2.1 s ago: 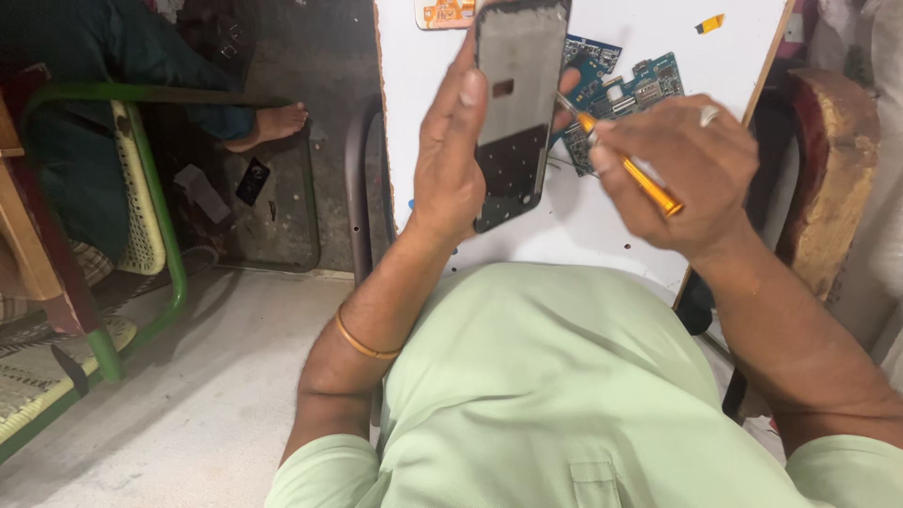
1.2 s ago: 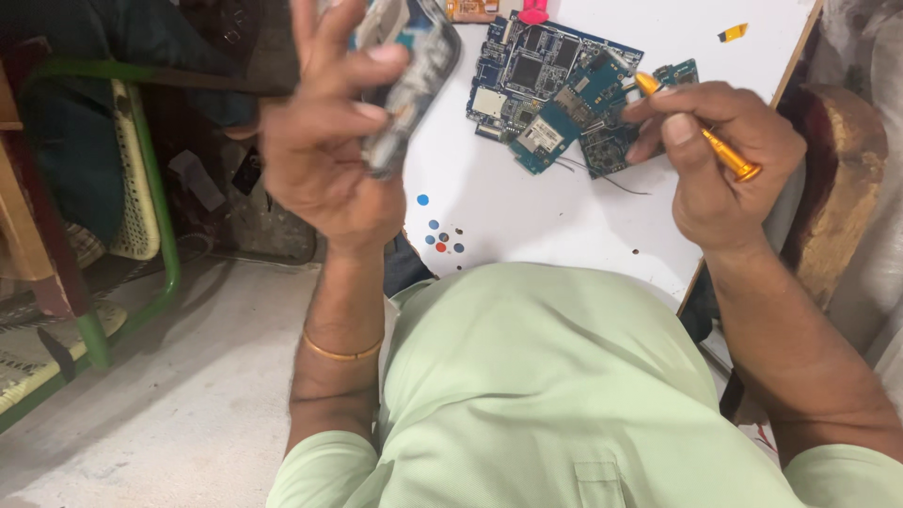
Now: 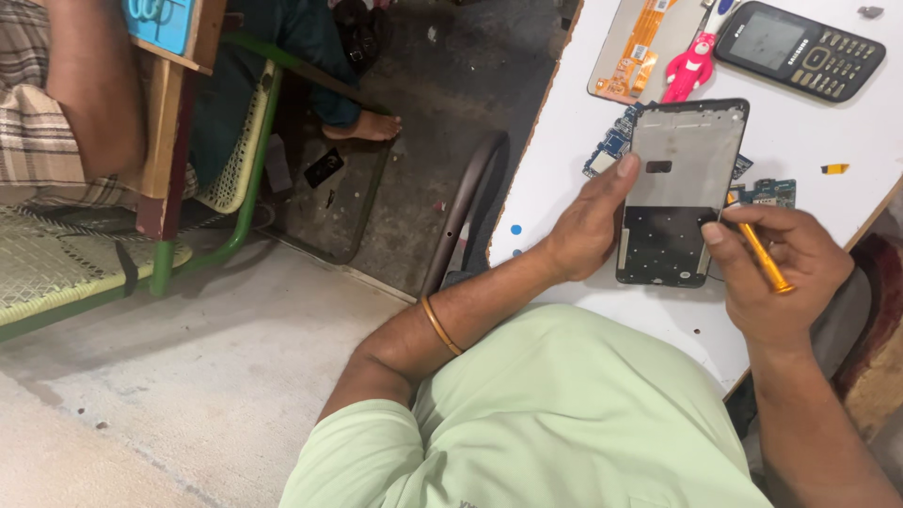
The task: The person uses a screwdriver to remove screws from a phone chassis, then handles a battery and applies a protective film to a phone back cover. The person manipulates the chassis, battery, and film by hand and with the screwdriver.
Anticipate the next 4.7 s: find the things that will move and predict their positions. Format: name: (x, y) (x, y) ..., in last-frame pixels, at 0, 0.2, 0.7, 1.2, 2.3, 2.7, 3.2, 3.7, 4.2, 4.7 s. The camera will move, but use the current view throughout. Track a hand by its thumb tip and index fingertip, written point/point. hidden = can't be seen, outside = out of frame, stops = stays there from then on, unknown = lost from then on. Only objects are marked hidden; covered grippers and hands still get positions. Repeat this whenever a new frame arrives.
grey and black phone chassis: (680, 192) (671, 198) (651, 180) (654, 186) (671, 221) (671, 221) (666, 219) (656, 207) (627, 169) (590, 137)
orange screwdriver: (756, 247) (741, 242) (768, 234) (778, 258) (756, 234) (742, 234) (747, 233) (754, 231) (695, 218) (692, 262)
left hand: (629, 157)/(677, 153) (642, 183)/(707, 182) (613, 179)/(694, 188) (599, 162)/(691, 173) (628, 194)/(691, 251) (630, 203)/(684, 253) (622, 208)/(689, 239) (617, 228)/(694, 188) (594, 189)/(664, 137) (541, 143)/(642, 148)
right hand: (715, 228)/(734, 220) (709, 230)/(730, 219) (743, 228)/(748, 208) (790, 267)/(762, 219) (738, 229)/(748, 211) (718, 235)/(728, 217) (728, 233)/(735, 213) (740, 226)/(740, 209) (702, 243)/(690, 225) (684, 263)/(669, 250)

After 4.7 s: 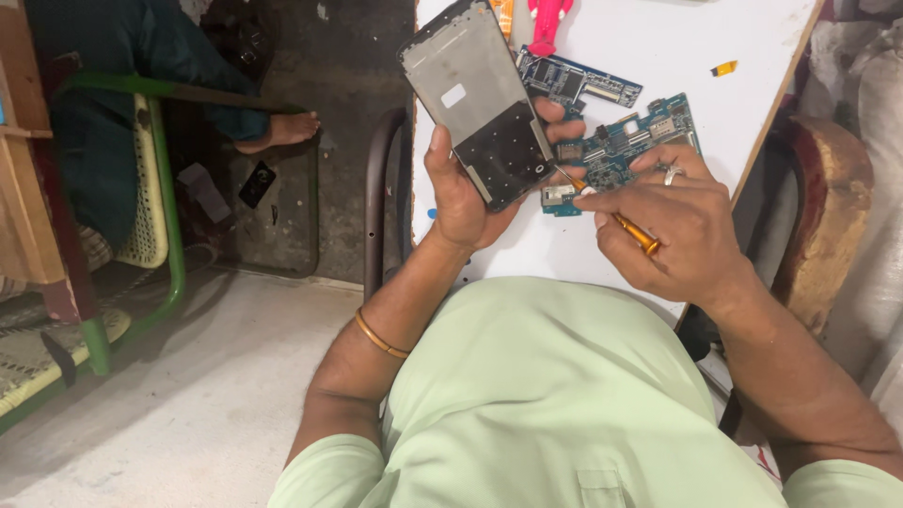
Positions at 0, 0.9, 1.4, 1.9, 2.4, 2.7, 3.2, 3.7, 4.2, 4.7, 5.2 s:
grey and black phone chassis: (477, 104) (491, 98) (510, 104) (506, 105) (501, 104) (501, 103) (502, 102) (506, 104) (497, 103) (525, 111) (565, 136)
orange screwdriver: (612, 213) (601, 232) (586, 235) (613, 226) (607, 227) (603, 225) (610, 219) (625, 208) (629, 203) (583, 229) (598, 201)
left hand: (425, 125)/(537, 102) (425, 124)/(553, 112) (438, 120)/(564, 100) (436, 124)/(564, 117) (436, 129)/(554, 90) (435, 126)/(563, 115) (435, 126)/(564, 118) (442, 127)/(563, 112) (433, 129)/(550, 79) (456, 130)/(579, 99) (488, 157)/(595, 125)
right hand: (605, 217)/(587, 207) (594, 235)/(569, 232) (581, 243)/(562, 236) (610, 230)/(583, 225) (609, 230)/(578, 226) (604, 227)/(578, 225) (604, 220)/(581, 221) (624, 206)/(597, 206) (616, 213)/(603, 199) (573, 239)/(563, 209) (591, 219)/(583, 180)

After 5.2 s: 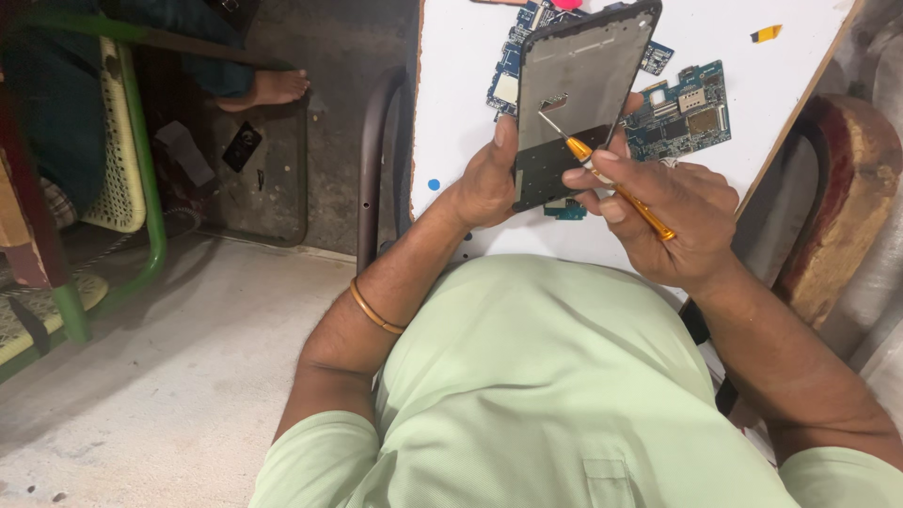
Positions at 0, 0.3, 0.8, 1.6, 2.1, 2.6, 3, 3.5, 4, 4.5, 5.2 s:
grey and black phone chassis: (578, 107) (581, 107) (520, 89) (535, 87) (518, 85) (504, 67) (507, 67) (527, 71) (552, 85) (590, 130) (621, 149)
orange screwdriver: (612, 181) (613, 187) (582, 216) (589, 214) (626, 193) (651, 180) (645, 186) (688, 181) (693, 165) (761, 145) (768, 206)
left hand: (495, 128)/(610, 97) (497, 135)/(610, 89) (446, 123)/(582, 59) (456, 125)/(587, 64) (450, 117)/(577, 55) (451, 111)/(558, 34) (456, 108)/(560, 33) (473, 108)/(587, 50) (491, 108)/(605, 74) (528, 143)/(623, 139) (571, 180)/(645, 141)
right hand: (603, 200)/(597, 157) (603, 206)/(600, 163) (576, 221)/(553, 195) (565, 221)/(555, 195) (595, 188)/(592, 175) (625, 173)/(622, 162) (613, 170)/(613, 170) (649, 160)/(645, 156) (663, 149)/(661, 138) (731, 131)/(740, 104) (732, 201)/(749, 172)

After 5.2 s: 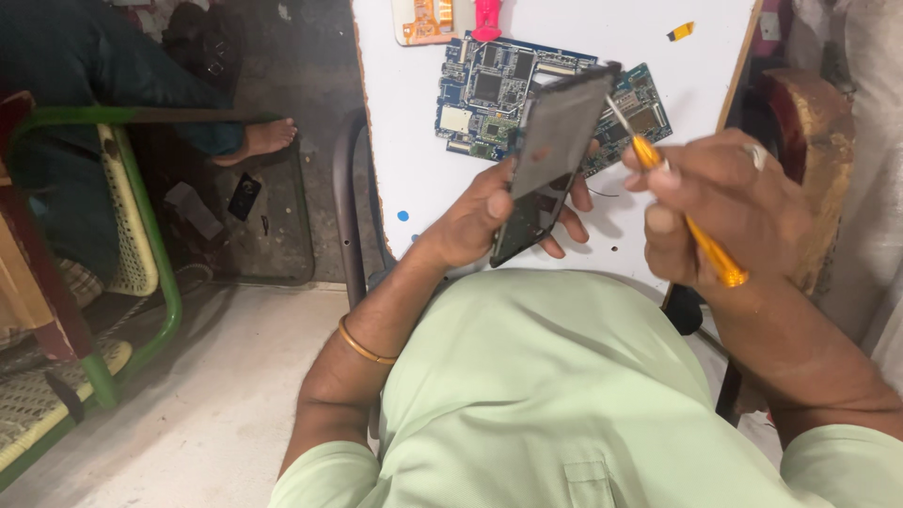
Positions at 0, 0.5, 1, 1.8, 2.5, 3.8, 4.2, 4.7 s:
grey and black phone chassis: (552, 161) (524, 122) (493, 140) (515, 168) (546, 174) (450, 134) (449, 117) (427, 100)
orange screwdriver: (680, 202) (709, 145) (676, 168) (640, 166) (628, 204) (589, 226) (595, 201) (592, 187)
left hand: (496, 204)/(585, 145) (469, 181)/(564, 95) (434, 180)/(551, 116) (457, 205)/(550, 151) (502, 220)/(563, 175) (398, 207)/(511, 132) (386, 159)/(511, 126) (372, 138)/(488, 108)
right hand: (647, 201)/(656, 172) (691, 141)/(688, 106) (674, 183)/(663, 138) (627, 171)/(617, 135) (609, 208)/(602, 184) (562, 220)/(548, 217) (580, 193)/(566, 192) (575, 177)/(560, 175)

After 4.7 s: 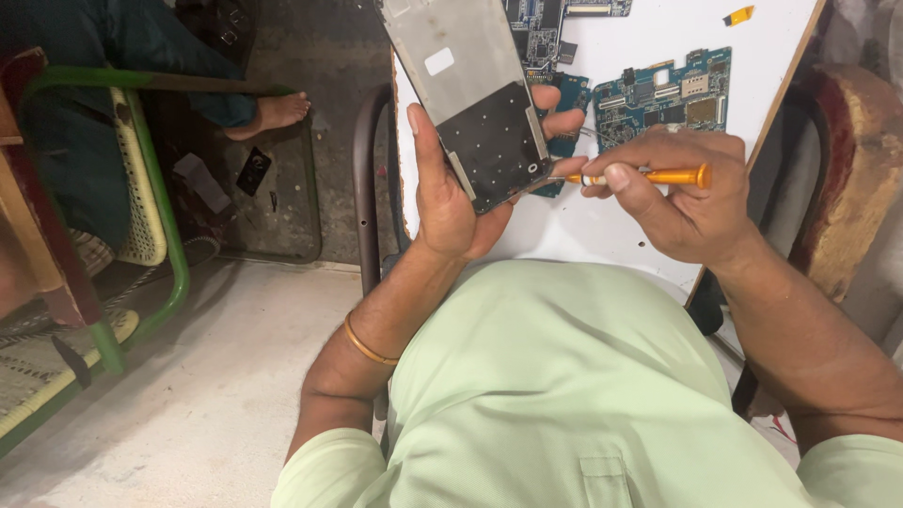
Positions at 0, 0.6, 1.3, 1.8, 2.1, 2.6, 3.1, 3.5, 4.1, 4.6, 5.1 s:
grey and black phone chassis: (466, 76) (468, 86) (479, 92) (463, 94) (461, 103) (474, 100) (540, 121) (585, 160) (704, 96) (661, 114) (641, 111)
orange screwdriver: (629, 178) (613, 209) (602, 224) (658, 178) (695, 160) (647, 184) (652, 160) (707, 151) (806, 132) (776, 140) (750, 134)
phone screen assembly with green circuit strip: hidden hidden hidden hidden hidden hidden (279, 136) (279, 136) (301, 97) (301, 107) (447, 127)
left hand: (406, 111)/(526, 89) (413, 106)/(538, 93) (422, 112)/(553, 110) (403, 117)/(538, 102) (396, 124)/(534, 100) (421, 136)/(541, 97) (504, 176)/(572, 122) (530, 168)/(614, 159) (342, 143)/(313, 54) (230, 82)/(264, 71) (390, 92)/(413, 87)
right hand: (613, 166)/(597, 164) (595, 204)/(585, 193) (574, 217)/(565, 211) (654, 179)/(633, 165) (697, 164)/(666, 147) (628, 184)/(621, 156) (627, 154)/(629, 119) (679, 154)/(676, 130) (766, 96)/(739, 99) (726, 115)/(722, 108) (700, 108)/(698, 114)

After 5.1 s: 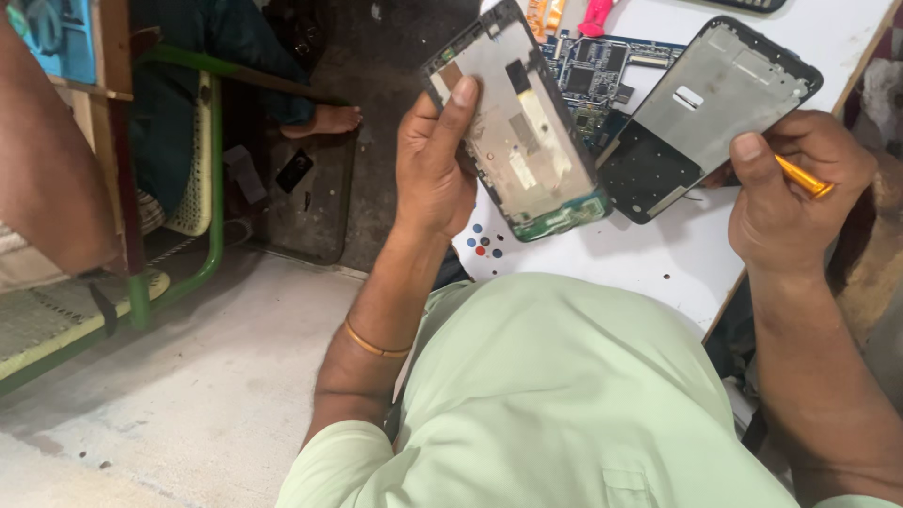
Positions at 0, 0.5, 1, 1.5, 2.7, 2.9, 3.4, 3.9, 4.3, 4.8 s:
grey and black phone chassis: (705, 121) (669, 131) (659, 129) (665, 135) (617, 124) stops
orange screwdriver: (790, 169) (780, 162) (767, 152) (762, 154) (609, 224) (617, 216) (650, 191) (764, 151) (781, 146) (731, 159)
phone screen assembly with green circuit strip: (515, 121) (439, 156) (451, 177) (473, 185) (543, 139) (545, 132) (558, 126) (674, 71) (707, 43) (645, 67)
black battery with label flap: hidden hidden hidden hidden hidden (226, 65) (226, 65) (226, 65) (474, 169) (553, 194)
left hand: (461, 87)/(482, 86) (447, 100)/(491, 46) (430, 100)/(496, 52) (458, 115)/(519, 67) (508, 72)/(533, 50) (509, 69)/(533, 52) (526, 79)/(523, 45) (329, 229)/(395, 137) (482, 198)/(500, 207) (532, 222)/(487, 133)
right hand: (745, 139)/(740, 147) (729, 129)/(732, 137) (719, 128)/(728, 132) (719, 125)/(720, 133) (572, 261)/(580, 230) (581, 251)/(587, 218) (617, 219)/(617, 176) (730, 145)/(718, 134) (749, 139)/(733, 123) (692, 168)/(694, 138)

